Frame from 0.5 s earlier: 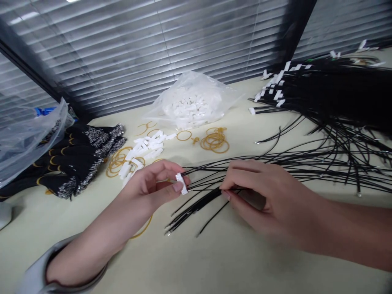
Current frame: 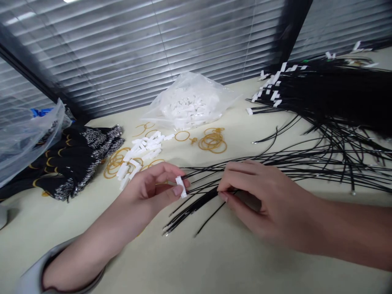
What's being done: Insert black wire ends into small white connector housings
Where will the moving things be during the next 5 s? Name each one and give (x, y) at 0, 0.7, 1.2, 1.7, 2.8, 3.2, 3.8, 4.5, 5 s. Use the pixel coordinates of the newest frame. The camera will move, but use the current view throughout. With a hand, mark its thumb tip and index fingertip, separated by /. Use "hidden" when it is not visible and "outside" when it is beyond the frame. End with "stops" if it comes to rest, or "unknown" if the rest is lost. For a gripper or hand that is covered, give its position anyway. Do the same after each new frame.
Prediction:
white connector housing with black wires: (181, 187) (193, 194) (193, 195) (200, 202) (183, 183) (186, 183) (188, 184) (194, 194) (193, 192)
bunch of loose black wires: (276, 167) (280, 170) (280, 171) (282, 171) (288, 168) (287, 170) (286, 172) (290, 169) (291, 170)
left hand: (188, 187)/(185, 178) (200, 195)/(196, 191) (199, 197)/(196, 190) (207, 199)/(203, 191) (187, 176)/(188, 171) (190, 187)/(196, 176) (189, 190)/(196, 172) (199, 197)/(206, 185) (197, 196)/(205, 189)
right hand: (230, 192)/(228, 202) (224, 199)/(227, 211) (227, 203)/(226, 216) (222, 204)/(224, 217) (214, 208)/(204, 200) (222, 202)/(227, 211) (227, 204)/(227, 213) (223, 182)/(223, 189) (220, 187)/(223, 194)

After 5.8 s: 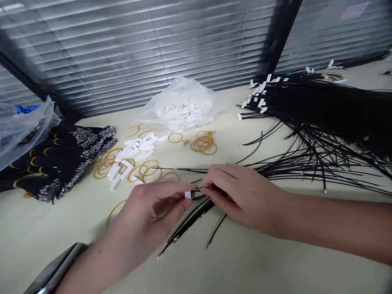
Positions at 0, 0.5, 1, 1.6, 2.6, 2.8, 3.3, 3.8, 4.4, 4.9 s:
white connector housing with black wires: (188, 195) (183, 190) (180, 187) (179, 187) (179, 190) (179, 190) (179, 191) (182, 194) (185, 199) (189, 203)
left hand: (190, 198)/(199, 201) (189, 192)/(193, 185) (187, 190)/(188, 179) (187, 189)/(186, 179) (186, 192)/(190, 183) (185, 193)/(190, 183) (186, 193)/(191, 183) (191, 194)/(193, 188) (193, 200)/(196, 199) (195, 203)/(199, 193)
right hand: (208, 186)/(209, 192) (215, 203)/(214, 210) (217, 182)/(208, 185) (218, 180)/(219, 187) (218, 187)/(216, 195) (218, 187)/(215, 196) (217, 186)/(214, 196) (211, 182)/(213, 190) (211, 184)/(215, 193) (209, 188)/(212, 196)

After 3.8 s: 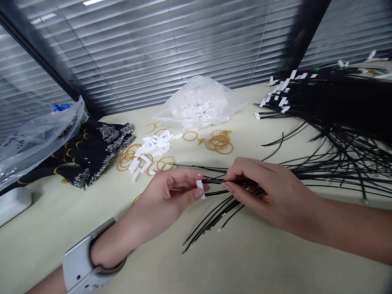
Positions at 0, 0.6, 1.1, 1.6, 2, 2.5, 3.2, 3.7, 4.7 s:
white connector housing with black wires: (200, 189) (203, 194) (206, 198) (208, 202) (210, 204) (202, 191) (198, 192) (199, 194) (206, 201)
bunch of loose black wires: (294, 170) (299, 173) (305, 175) (307, 176) (306, 177) (324, 171) (311, 171) (309, 172) (303, 175)
left hand: (209, 190)/(211, 184) (211, 195)/(214, 195) (213, 198)/(216, 190) (215, 204)/(217, 193) (218, 204)/(219, 195) (208, 192)/(210, 179) (204, 192)/(207, 180) (206, 196)/(206, 186) (214, 205)/(220, 203)
right hand: (229, 180)/(231, 187) (229, 181)/(233, 190) (228, 185)/(230, 193) (228, 189)/(232, 199) (228, 191)/(232, 200) (237, 170)/(235, 180) (234, 180)/(234, 193) (234, 184)/(235, 196) (229, 189)/(229, 201)

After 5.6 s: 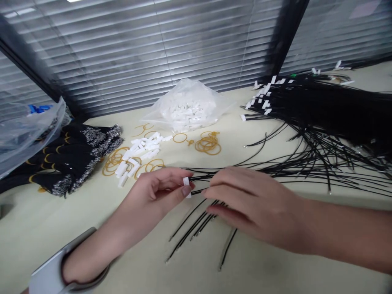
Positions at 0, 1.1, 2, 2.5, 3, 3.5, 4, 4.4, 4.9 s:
white connector housing with black wires: (187, 186) (188, 187) (187, 187) (180, 181) (181, 182) (181, 182) (180, 182) (181, 184) (181, 187)
bunch of loose black wires: (279, 171) (272, 171) (270, 170) (270, 165) stops
left hand: (194, 186)/(196, 177) (194, 188)/(195, 179) (192, 188)/(194, 180) (185, 183)/(183, 174) (190, 187)/(185, 174) (188, 187)/(185, 176) (186, 184)/(186, 174) (186, 186)/(188, 177) (186, 188)/(188, 178)
right hand: (212, 204)/(209, 199) (223, 209)/(219, 218) (222, 210)/(224, 224) (217, 183)/(218, 194) (218, 183)/(222, 193) (218, 185)/(221, 194) (219, 190)/(221, 200) (219, 192)/(223, 200) (218, 194)/(222, 202)

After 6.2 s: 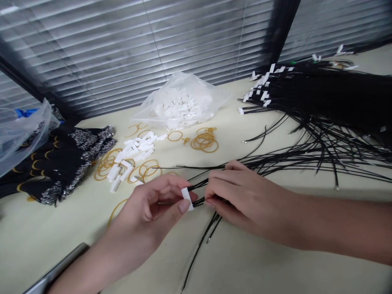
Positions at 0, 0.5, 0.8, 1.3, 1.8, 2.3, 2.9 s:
white connector housing with black wires: (187, 198) (189, 198) (185, 187) (183, 190) (177, 185) (185, 195) (191, 200)
bunch of loose black wires: (273, 163) (277, 163) (285, 163) (272, 165) (276, 162) stops
left hand: (194, 200)/(195, 190) (196, 200)/(198, 193) (191, 193)/(193, 180) (188, 192)/(189, 183) (183, 187)/(182, 176) (190, 196)/(190, 186) (200, 202)/(197, 191)
right hand: (209, 196)/(215, 206) (209, 197)/(214, 208) (213, 188)/(212, 193) (216, 209)/(220, 217) (213, 197)/(216, 205) (210, 194)/(211, 202) (209, 199)/(213, 206)

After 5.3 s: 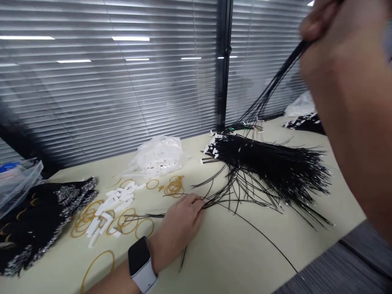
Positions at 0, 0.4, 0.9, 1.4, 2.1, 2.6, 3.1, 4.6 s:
white connector housing with black wires: (294, 59) (285, 56) (267, 58) (256, 59) hidden hidden hidden hidden
bunch of loose black wires: (211, 199) (208, 204) (204, 205) (202, 207) (197, 210) (193, 214) (198, 221) (183, 217)
left hand: (202, 208)/(208, 208) (193, 216)/(194, 218) (190, 199)/(196, 200) (176, 202)/(177, 210) (173, 226)/(173, 228) (169, 227)/(172, 224) (171, 238)/(174, 245) (133, 206)/(131, 202)
right hand: outside outside/(306, 15) unknown

